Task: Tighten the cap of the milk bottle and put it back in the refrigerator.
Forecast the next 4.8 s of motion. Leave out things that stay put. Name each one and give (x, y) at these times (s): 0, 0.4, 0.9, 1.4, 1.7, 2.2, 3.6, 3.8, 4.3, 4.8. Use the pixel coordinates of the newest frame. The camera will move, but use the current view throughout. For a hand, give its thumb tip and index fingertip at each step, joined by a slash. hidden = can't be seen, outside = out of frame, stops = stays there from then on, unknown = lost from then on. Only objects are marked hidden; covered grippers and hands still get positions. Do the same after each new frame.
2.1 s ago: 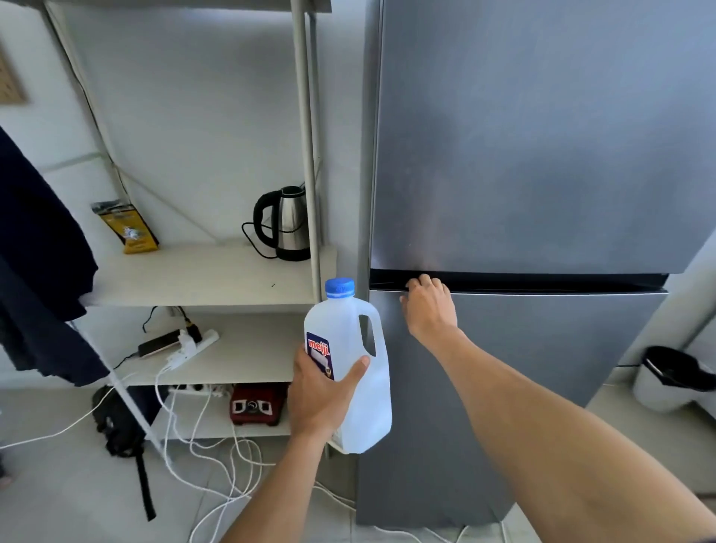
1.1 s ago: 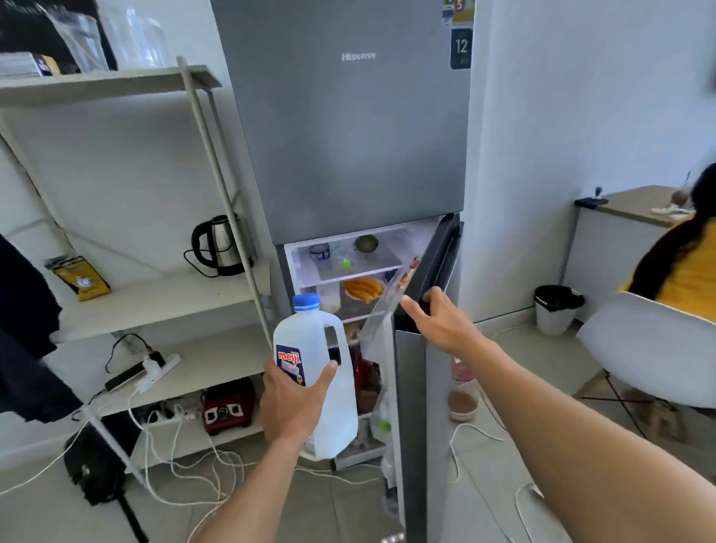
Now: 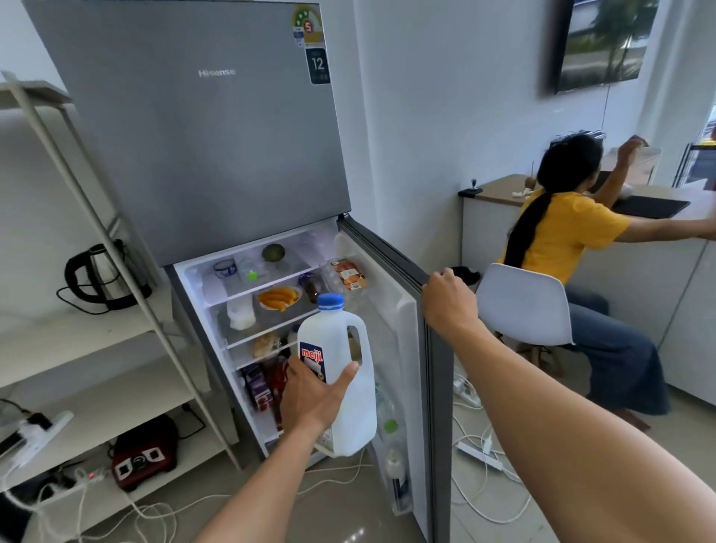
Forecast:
white plastic milk bottle with blue cap: (339, 377) (313, 378) (296, 380) (300, 367) (313, 374) (341, 380) (359, 405) (348, 396) (317, 359) hidden
gray lower refrigerator door: (397, 369) (412, 315) (412, 315) (412, 315) (412, 315) (412, 315) (412, 315) (412, 315) (412, 315) (392, 341)
left hand: (359, 364)/(310, 358) (331, 372)/(291, 368) (310, 394)/(286, 371) (312, 383)/(295, 368) (324, 382)/(305, 377) (352, 384)/(331, 380) (357, 411)/(348, 397) (341, 400)/(338, 397) (303, 328)/(305, 332) (342, 295)/(332, 288)
right hand: (437, 292)/(437, 286) (329, 334)/(334, 330) (318, 370)/(314, 363) (316, 356)/(322, 354) (335, 360)/(343, 359) (344, 362)/(347, 361) (346, 366)/(345, 367) (345, 369)/(345, 369) (299, 313)/(308, 316) (368, 243)/(377, 236)

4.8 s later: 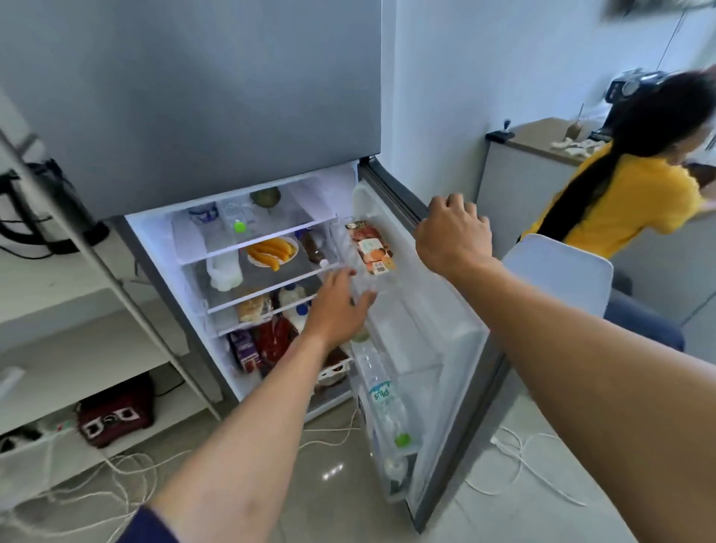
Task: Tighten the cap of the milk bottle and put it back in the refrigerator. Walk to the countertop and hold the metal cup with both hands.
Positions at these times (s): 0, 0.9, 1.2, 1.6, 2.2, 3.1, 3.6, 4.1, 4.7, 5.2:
gray lower refrigerator door: (425, 341) (359, 350) (316, 329) (275, 286) (250, 258) (233, 263) (282, 257) hidden hidden hidden
left hand: (373, 288)/(356, 272) (277, 318)/(273, 296) (208, 253)/(197, 221) (142, 159)/(145, 121) (145, 150)/(145, 114) (181, 157)/(181, 145) (484, 208)/(454, 225) outside unknown
right hand: (426, 219)/(436, 207) (343, 275)/(361, 295) (261, 296)/(287, 295) (210, 275)/(218, 265) (177, 246)/(187, 239) (216, 209)/(228, 219) (543, 226)/(547, 253) outside unknown

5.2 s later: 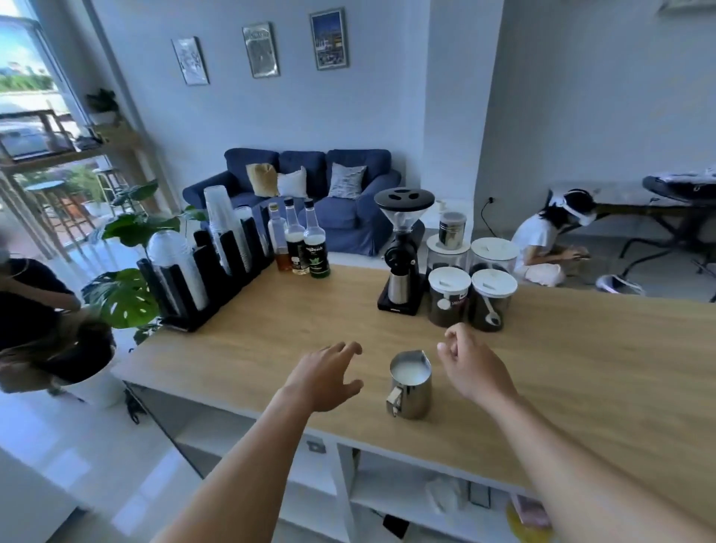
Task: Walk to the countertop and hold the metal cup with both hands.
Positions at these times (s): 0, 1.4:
left hand: (363, 378)/(361, 346) (393, 418)/(385, 376)
right hand: (442, 341)/(448, 340) (437, 416)/(452, 396)

